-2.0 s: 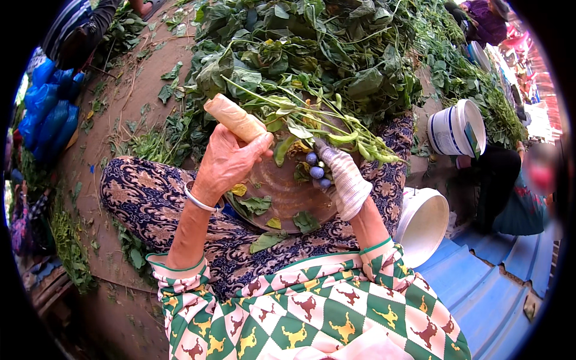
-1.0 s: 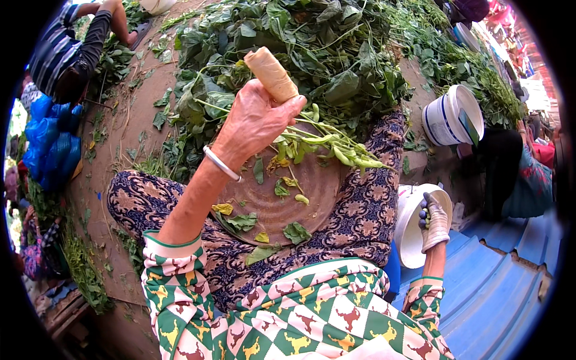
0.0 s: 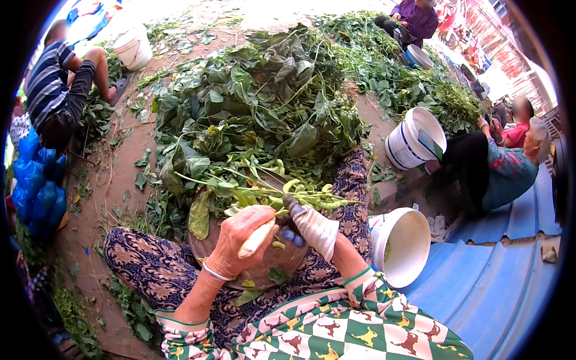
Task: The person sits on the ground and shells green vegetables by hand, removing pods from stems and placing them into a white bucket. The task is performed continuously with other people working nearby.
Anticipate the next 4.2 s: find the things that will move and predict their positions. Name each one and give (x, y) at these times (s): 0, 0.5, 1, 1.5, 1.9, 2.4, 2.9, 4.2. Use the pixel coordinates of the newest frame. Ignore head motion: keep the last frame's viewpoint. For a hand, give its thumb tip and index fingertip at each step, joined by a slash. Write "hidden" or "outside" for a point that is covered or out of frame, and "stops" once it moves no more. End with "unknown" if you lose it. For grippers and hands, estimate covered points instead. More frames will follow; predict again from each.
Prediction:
beige cylindrical roll: (256, 238) (258, 259) (235, 233) (234, 234) (243, 236) (239, 230) (235, 233) (270, 164)
soybean stalk with green pods: (279, 191) (271, 195) (278, 196) (274, 195) (274, 194) (270, 197) (268, 202) (288, 196)
left hand: (273, 228)/(273, 218) (273, 242)/(269, 230) (259, 232)/(261, 225) (256, 232)/(257, 226) (270, 236)/(270, 233) (268, 232)/(269, 228) (260, 231)/(264, 227) (290, 182)/(281, 179)
right hand: (285, 194)/(279, 228) (279, 230)/(275, 235) (278, 251)/(288, 242) (274, 246)/(284, 239) (276, 244)/(287, 241) (275, 244)/(287, 243) (297, 231)/(287, 252) (286, 250)/(280, 254)

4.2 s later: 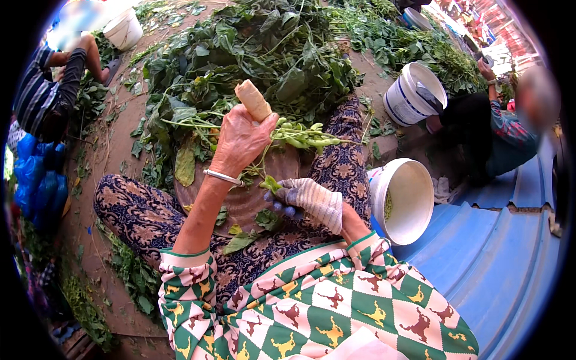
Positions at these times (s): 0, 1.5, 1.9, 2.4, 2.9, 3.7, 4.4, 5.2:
beige cylindrical roll: (254, 101) (226, 164) (221, 162) (227, 160) stops
soybean stalk with green pods: (275, 133) (270, 139) (267, 140) stops
left hand: (274, 117)/(266, 117) (251, 161)/(253, 155) (247, 158)/(249, 155) (258, 157)/(258, 152) (259, 157)/(260, 152) (259, 158)/(261, 154) (258, 160)/(262, 158) (261, 161)/(263, 159)
right hand: (275, 192)/(269, 198) (273, 178)/(269, 179) (264, 181)/(275, 176) (274, 178)/(282, 176) (273, 173)/(283, 172) (278, 171)/(278, 180) (273, 166)/(277, 167) (285, 185)/(282, 182)

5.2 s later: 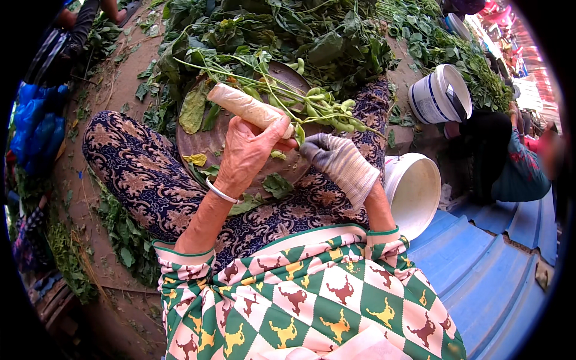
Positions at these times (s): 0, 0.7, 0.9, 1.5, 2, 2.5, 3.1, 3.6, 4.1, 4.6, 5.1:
beige cylindrical roll: (249, 109) (248, 124) (253, 122) (260, 131) (332, 61) (332, 74) (320, 136) (292, 122) (307, 134) (311, 143) (333, 102)
soybean stalk with green pods: (290, 99) (290, 99) (290, 98) (299, 98) (309, 102) (313, 104) (309, 110) (303, 110) stops
left hand: (286, 119)/(288, 118) (281, 128)/(282, 124) (289, 134)/(288, 130) (297, 142)/(297, 135) (355, 95)/(344, 92) (354, 98)/(349, 97) (335, 141)/(340, 134) (323, 130)/(323, 130) (335, 146)/(330, 140) (335, 154)/(337, 148) (341, 124)/(340, 116)
right hand: (303, 151)/(300, 148) (289, 154)/(303, 156) (291, 152)/(297, 158) (307, 135)/(294, 154) (299, 149)/(290, 159) (308, 151)/(298, 153) (341, 145)/(332, 154) (330, 155)/(324, 160) (324, 155)/(328, 156) (328, 151)/(321, 156) (337, 135)/(323, 141)

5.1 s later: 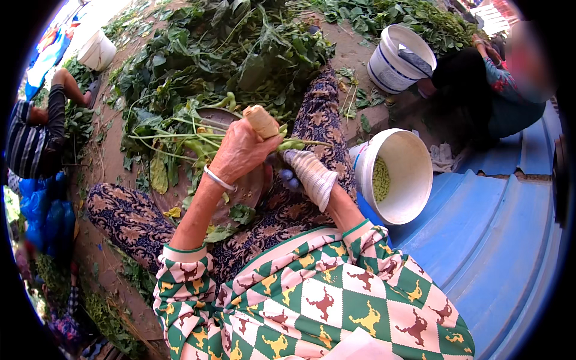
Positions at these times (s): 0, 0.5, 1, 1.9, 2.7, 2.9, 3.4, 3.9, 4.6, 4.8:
beige cylindrical roll: (262, 122) (198, 124) (228, 117) (236, 157) (220, 163) (220, 162) (220, 157) (223, 157) (248, 128) (240, 136)
soybean stalk with green pods: (239, 139) (239, 116) (236, 137) (235, 138) (230, 140) (229, 140) (230, 140) stops
left hand: (277, 138)/(274, 131) (238, 121)/(238, 113) (258, 130)/(256, 124) (266, 158)/(265, 151) (254, 161)/(253, 154) (254, 160)/(251, 156) (252, 157)/(250, 154) (255, 159)/(254, 155) (265, 142)/(261, 134) (263, 147)/(261, 140)
right hand: (282, 148)/(272, 158) (256, 134)/(254, 146) (272, 154)/(267, 149) (276, 138)/(273, 161) (262, 172)/(275, 166) (263, 172)/(276, 166) (266, 165)/(266, 166) (271, 162)/(268, 160) (266, 164)/(263, 166) (275, 171)/(268, 170)

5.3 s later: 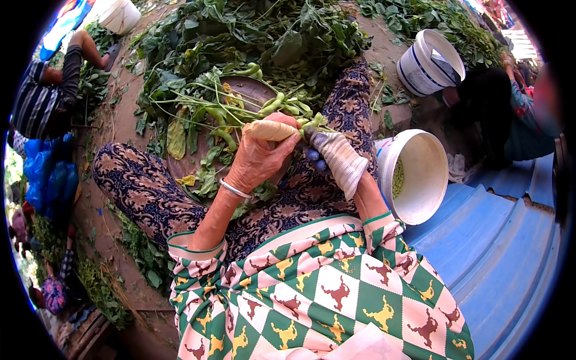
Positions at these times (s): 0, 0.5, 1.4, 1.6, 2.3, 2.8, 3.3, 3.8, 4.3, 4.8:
beige cylindrical roll: (271, 130) (248, 128) (250, 124) (265, 134) (271, 127) (265, 137) (247, 127) (244, 128) (252, 122) (254, 119)
left hand: (297, 137)/(297, 132) (287, 131)/(285, 126) (287, 131)/(283, 127) (292, 139)/(290, 134) (301, 137)/(303, 129) (296, 142)/(295, 133) (280, 129)/(279, 122) (281, 128)/(280, 125) (286, 128)/(282, 125) (285, 126)/(285, 124)
right hand: (308, 126)/(302, 142) (297, 143)/(307, 140) (301, 134)/(299, 151) (300, 144)/(297, 149) (313, 142)/(308, 158) (306, 135)/(305, 146) (299, 143)/(301, 141) (292, 143)/(304, 142) (295, 145)/(305, 143) (301, 131)/(294, 145)

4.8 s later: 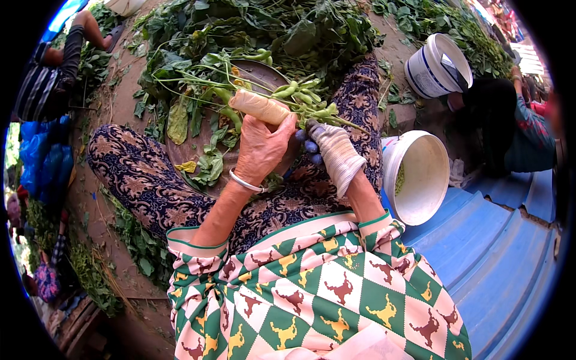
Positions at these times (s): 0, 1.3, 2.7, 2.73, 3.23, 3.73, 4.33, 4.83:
beige cylindrical roll: (262, 107) (298, 127) (265, 108) (264, 108) (262, 108) (264, 109) (285, 75) (246, 81)
soybean stalk with green pods: (270, 97) (273, 100) (277, 98) (275, 97) (278, 97) (278, 99) (274, 98) (285, 92)
left hand: (294, 116)/(293, 114) (316, 136)/(315, 127) (298, 118)/(296, 113) (298, 118)/(295, 114) (296, 117)/(295, 113) (297, 120)/(295, 115) (296, 96)/(283, 91) (286, 94)/(288, 87)
right hand: (309, 123)/(300, 137) (328, 119)/(319, 138) (303, 136)/(310, 138) (302, 136)/(309, 138) (295, 127)/(301, 136) (314, 129)/(302, 133) (315, 128)/(303, 140) (340, 107)/(326, 111)

